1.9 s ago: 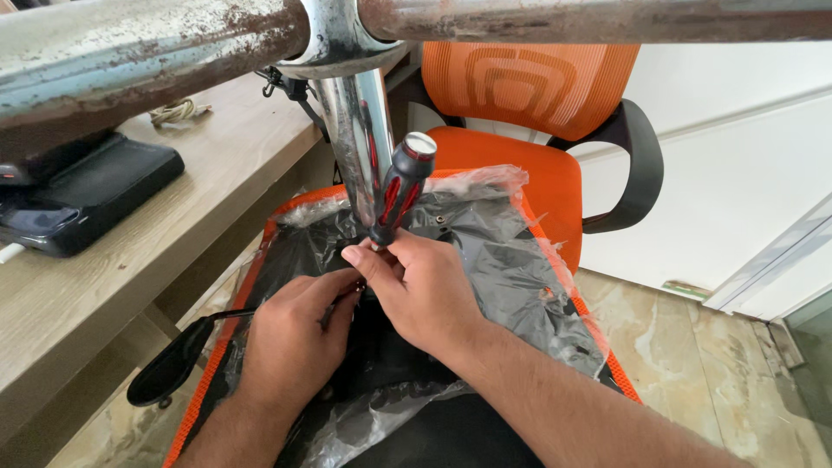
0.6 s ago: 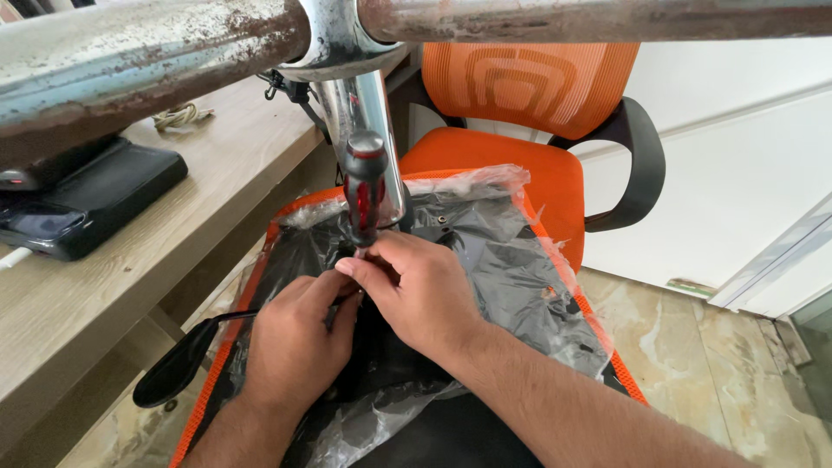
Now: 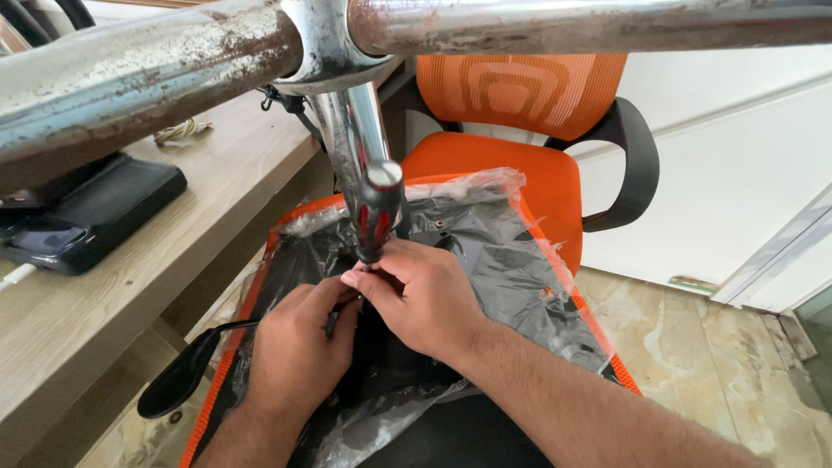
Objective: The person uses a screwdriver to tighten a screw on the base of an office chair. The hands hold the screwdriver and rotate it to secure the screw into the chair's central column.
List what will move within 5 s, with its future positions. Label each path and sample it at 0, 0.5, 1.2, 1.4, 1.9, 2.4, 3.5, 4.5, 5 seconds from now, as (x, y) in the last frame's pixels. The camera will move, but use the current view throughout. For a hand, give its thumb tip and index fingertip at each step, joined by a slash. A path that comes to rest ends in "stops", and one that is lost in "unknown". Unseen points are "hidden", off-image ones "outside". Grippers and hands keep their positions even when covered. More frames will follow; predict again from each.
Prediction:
black and red screwdriver: (374, 226) (379, 245) (360, 262) (371, 251) (362, 263) (362, 227) (369, 225) (391, 213) (397, 219)
left hand: (355, 307)/(351, 286) (353, 305)/(349, 284) (352, 304)/(344, 300) (357, 305)/(347, 303) (357, 301)/(352, 294) (359, 304)/(357, 285) (360, 304)/(356, 288) (359, 305)/(355, 279) (358, 305)/(353, 279)
right hand: (350, 277)/(364, 275) (347, 281)/(364, 278) (339, 289)/(357, 286) (339, 285)/(360, 282) (337, 290)/(362, 289) (349, 270)/(359, 273) (348, 272)/(369, 272) (355, 264)/(372, 267) (353, 266)/(371, 270)

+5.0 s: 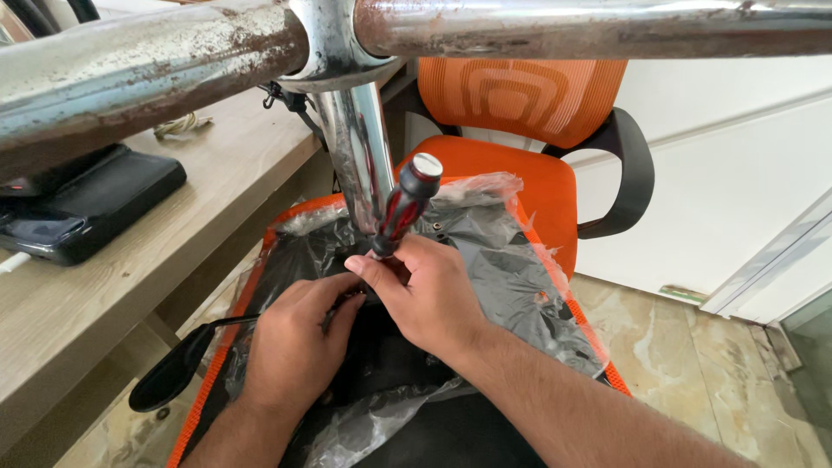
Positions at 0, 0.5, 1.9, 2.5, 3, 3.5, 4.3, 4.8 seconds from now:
black and red screwdriver: (399, 218) (383, 229) (414, 222) (420, 223) stops
right hand: (354, 263)/(372, 268) (347, 270)/(369, 271) (364, 254)/(380, 262) (366, 254)/(383, 266) (368, 251)/(386, 267) stops

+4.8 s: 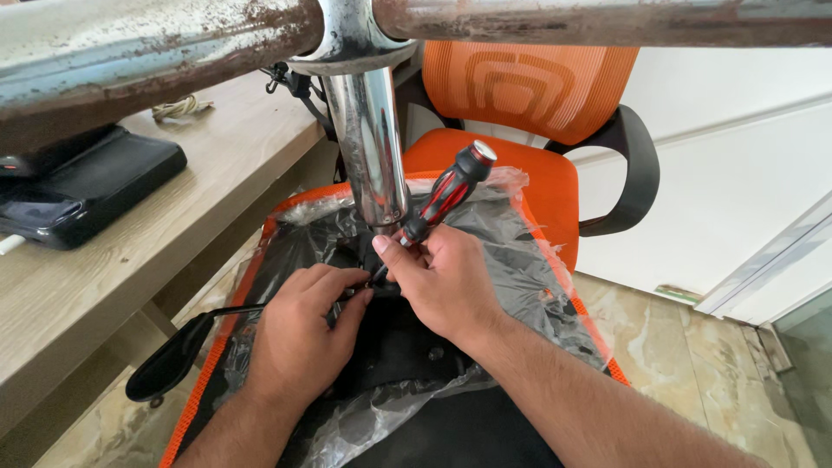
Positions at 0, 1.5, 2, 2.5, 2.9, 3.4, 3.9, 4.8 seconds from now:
black and red screwdriver: (432, 212) (412, 206) (417, 208) (421, 207) (420, 209) (419, 204) (425, 209) (417, 205)

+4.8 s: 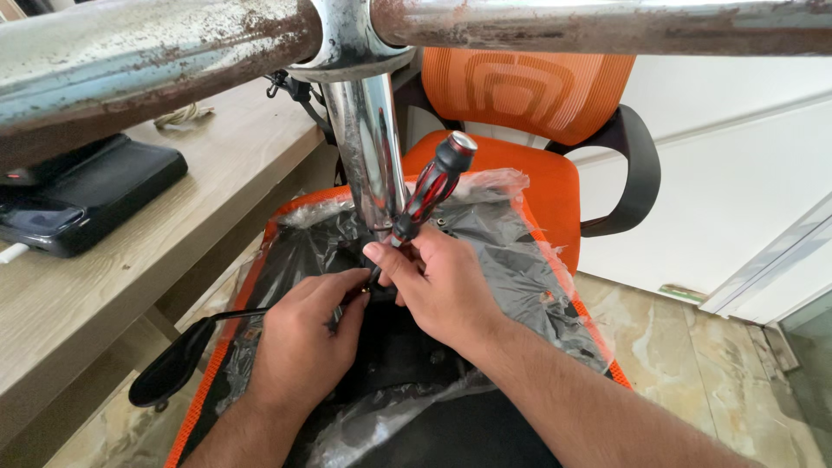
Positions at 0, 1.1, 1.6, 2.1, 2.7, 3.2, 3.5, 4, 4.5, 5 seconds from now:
black and red screwdriver: (420, 208) (425, 210) (425, 207) (442, 222) (437, 221) (423, 216) (404, 216) (394, 204) (398, 208) (407, 219)
right hand: (375, 254)/(387, 255) (377, 252)/(394, 257) (378, 252)/(389, 255) (393, 248)/(396, 259) (386, 252)/(400, 266) (373, 253)/(389, 256) (358, 257)/(387, 267) (366, 254)/(381, 259) (369, 259)/(371, 250) (368, 261)/(382, 261)

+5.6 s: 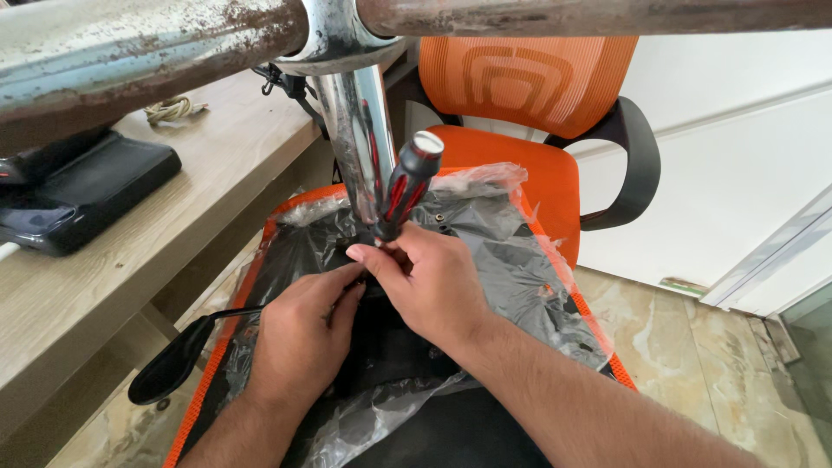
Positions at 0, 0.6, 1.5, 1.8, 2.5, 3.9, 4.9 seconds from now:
black and red screwdriver: (399, 205) (385, 237) (422, 220) (438, 203) (440, 222) (435, 214) (435, 206)
right hand: (354, 250)/(377, 251) (348, 269)/(373, 269) (369, 251)/(379, 248) (390, 232)/(399, 246) (391, 240)/(402, 242) (389, 239)/(401, 237) (413, 220)/(406, 220)

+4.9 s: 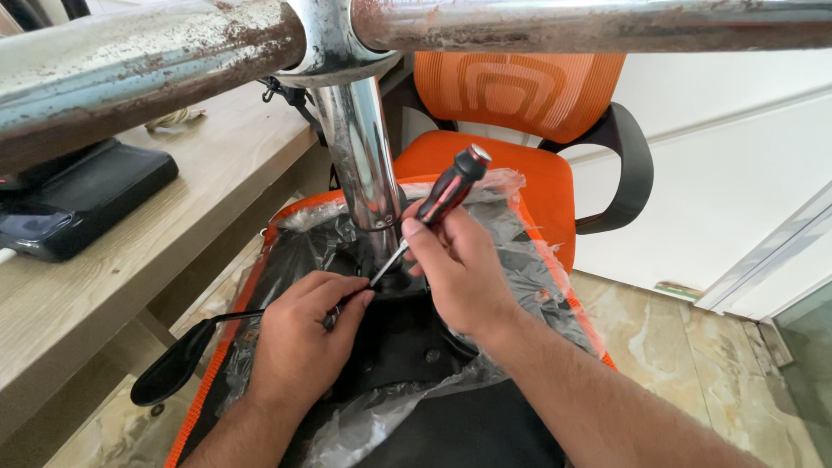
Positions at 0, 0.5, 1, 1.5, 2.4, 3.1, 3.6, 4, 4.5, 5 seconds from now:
black and red screwdriver: (432, 211) (432, 205) (441, 216) (447, 223) stops
right hand: (409, 224)/(403, 224) (399, 227)/(485, 138) (439, 203)/(489, 151) (451, 196)/(483, 151) (467, 198)/(482, 162) (463, 192)/(478, 165) (460, 189)/(477, 174) (459, 191)/(476, 175) (466, 196)/(475, 164) (459, 195)/(476, 173)

